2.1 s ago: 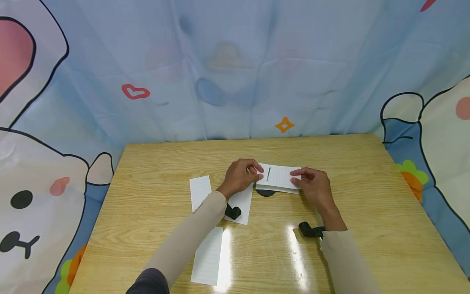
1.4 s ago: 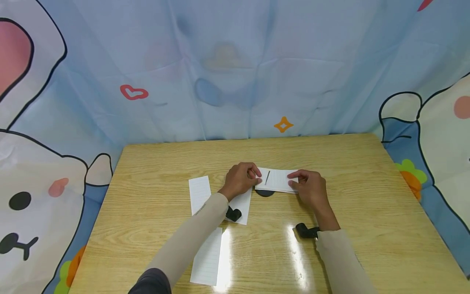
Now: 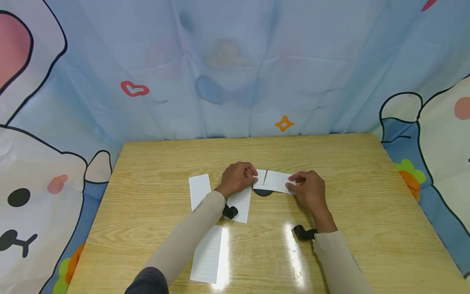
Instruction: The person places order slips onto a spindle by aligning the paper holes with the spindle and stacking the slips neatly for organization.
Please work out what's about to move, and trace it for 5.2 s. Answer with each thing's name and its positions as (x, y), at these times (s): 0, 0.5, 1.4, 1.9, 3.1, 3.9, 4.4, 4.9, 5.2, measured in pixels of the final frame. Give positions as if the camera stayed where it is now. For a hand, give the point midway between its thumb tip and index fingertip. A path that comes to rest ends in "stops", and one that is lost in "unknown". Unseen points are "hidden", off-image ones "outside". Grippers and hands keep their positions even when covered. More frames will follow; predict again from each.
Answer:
white lined paper slip: (239, 200) (239, 200) (239, 200) (240, 200) (235, 202) (242, 197) (249, 196) (257, 192) (260, 192)
left hand: (269, 177) (256, 173) (255, 180) (255, 182) (252, 184) (252, 178) (250, 180) (253, 185) (254, 187)
right hand: (300, 181) (298, 180) (265, 200) (261, 202) (259, 206) (255, 209) (267, 204) (280, 196) (284, 194)

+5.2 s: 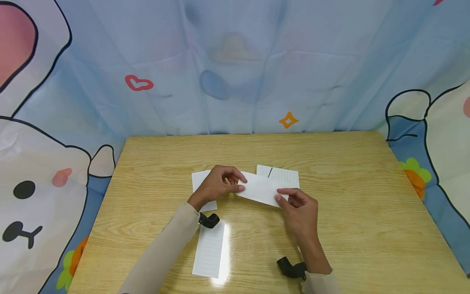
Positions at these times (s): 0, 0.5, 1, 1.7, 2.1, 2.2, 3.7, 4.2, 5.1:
white lined paper slip: (263, 189) (268, 188) (274, 183) (282, 175) (283, 169) (283, 169) (290, 160) stops
left hand: (258, 184) (261, 185) (266, 181) (272, 173) (274, 169) (274, 168) (281, 158) stops
right hand: (288, 192) (295, 187) (303, 182) (310, 173) (312, 168) (313, 168) (318, 160) (317, 161) (315, 163)

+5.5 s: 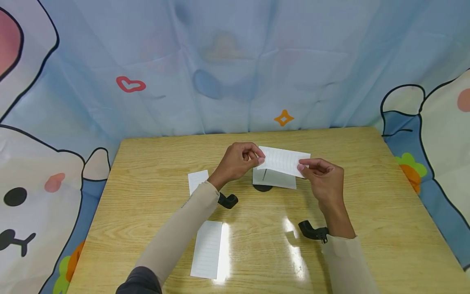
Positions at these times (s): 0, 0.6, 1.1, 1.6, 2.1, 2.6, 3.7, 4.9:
white lined paper slip: (283, 162) (281, 166) (278, 168) (276, 171) (276, 174) (274, 175) stops
left hand: (276, 159) (275, 164) (273, 166) (273, 169) (273, 172) (271, 173) (270, 174) (248, 169)
right hand: (310, 162) (308, 166) (305, 167) (302, 170) (301, 173) (300, 175) (300, 176) (288, 180)

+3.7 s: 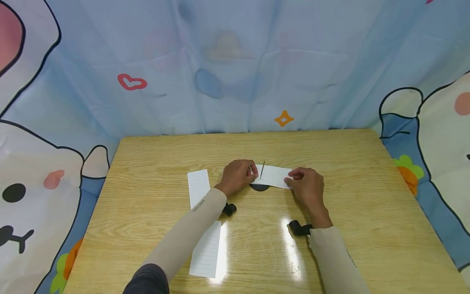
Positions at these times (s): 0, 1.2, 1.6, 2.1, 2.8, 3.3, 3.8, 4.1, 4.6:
left hand: (270, 174) (248, 169) (232, 170) (218, 173) (216, 172) (217, 172) (217, 174) stops
right hand: (299, 177) (287, 180) (268, 191) (243, 198) (224, 204) stops

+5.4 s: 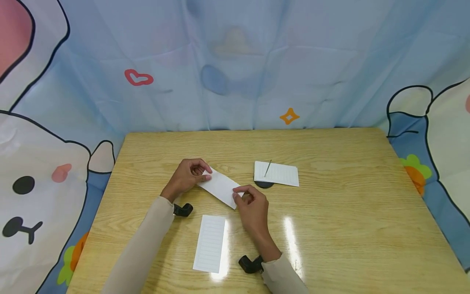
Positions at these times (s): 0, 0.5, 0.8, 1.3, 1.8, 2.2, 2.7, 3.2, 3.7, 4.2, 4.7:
white lined paper slip: (220, 187) (231, 182) (238, 180) (248, 178) (255, 174) (266, 167) (278, 160) (285, 155) (288, 152) (288, 155) (286, 156)
left hand: (225, 174) (231, 173) (235, 174) (241, 175) (248, 172) (257, 165) (268, 157) (277, 151) (280, 149) (280, 151) (279, 153)
right hand: (246, 191) (254, 188) (263, 185) (272, 180) (283, 173) (293, 166) (306, 157) (312, 153) (315, 150) (313, 153) (312, 156)

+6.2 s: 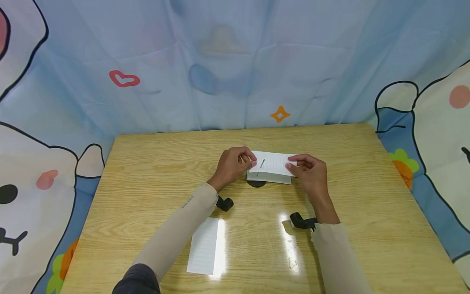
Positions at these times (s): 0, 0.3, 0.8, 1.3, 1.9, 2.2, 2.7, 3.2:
white lined paper slip: (272, 163) (272, 165) (271, 167) (269, 170) stops
left hand: (268, 161) (267, 163) (267, 165) (267, 167) (266, 169) (266, 169) (265, 170) (264, 173)
right hand: (299, 161) (297, 163) (295, 165) (294, 168) (294, 170) stops

